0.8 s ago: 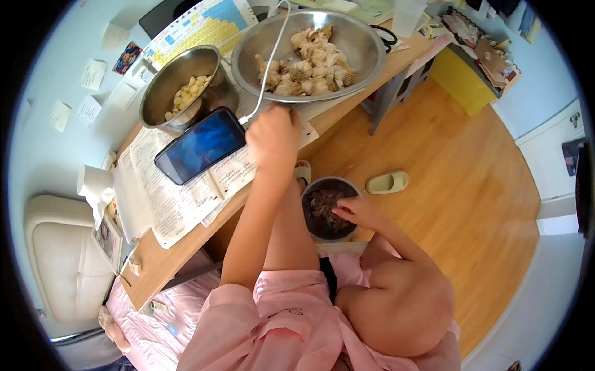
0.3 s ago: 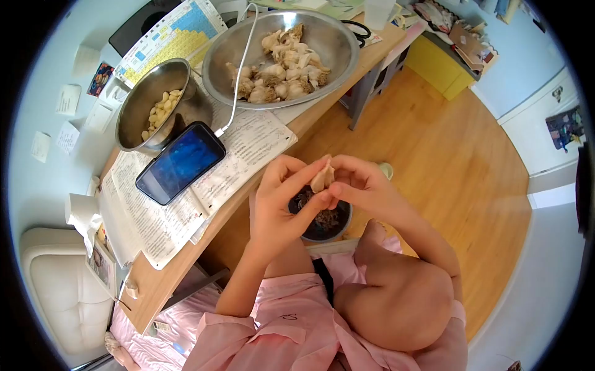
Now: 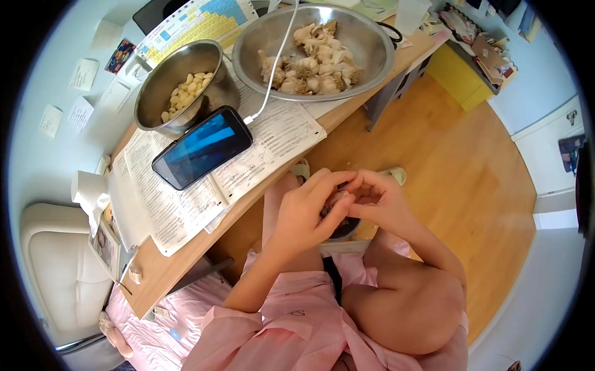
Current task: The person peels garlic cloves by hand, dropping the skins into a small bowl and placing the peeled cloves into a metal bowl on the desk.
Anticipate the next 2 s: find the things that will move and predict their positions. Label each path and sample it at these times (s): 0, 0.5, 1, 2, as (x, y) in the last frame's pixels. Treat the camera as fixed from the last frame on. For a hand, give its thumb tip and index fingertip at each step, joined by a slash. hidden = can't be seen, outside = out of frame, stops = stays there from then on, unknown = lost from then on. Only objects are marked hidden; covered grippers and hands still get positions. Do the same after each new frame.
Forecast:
unpeeled garlic clove: hidden hidden (365, 179) (360, 196)
left hand: (347, 199)/(349, 175) (324, 186)/(335, 175) (316, 189)/(326, 184) (336, 210)/(333, 198)
right hand: (344, 206)/(344, 192) (346, 192)/(335, 193) (366, 178)/(353, 182) (342, 207)/(336, 194)

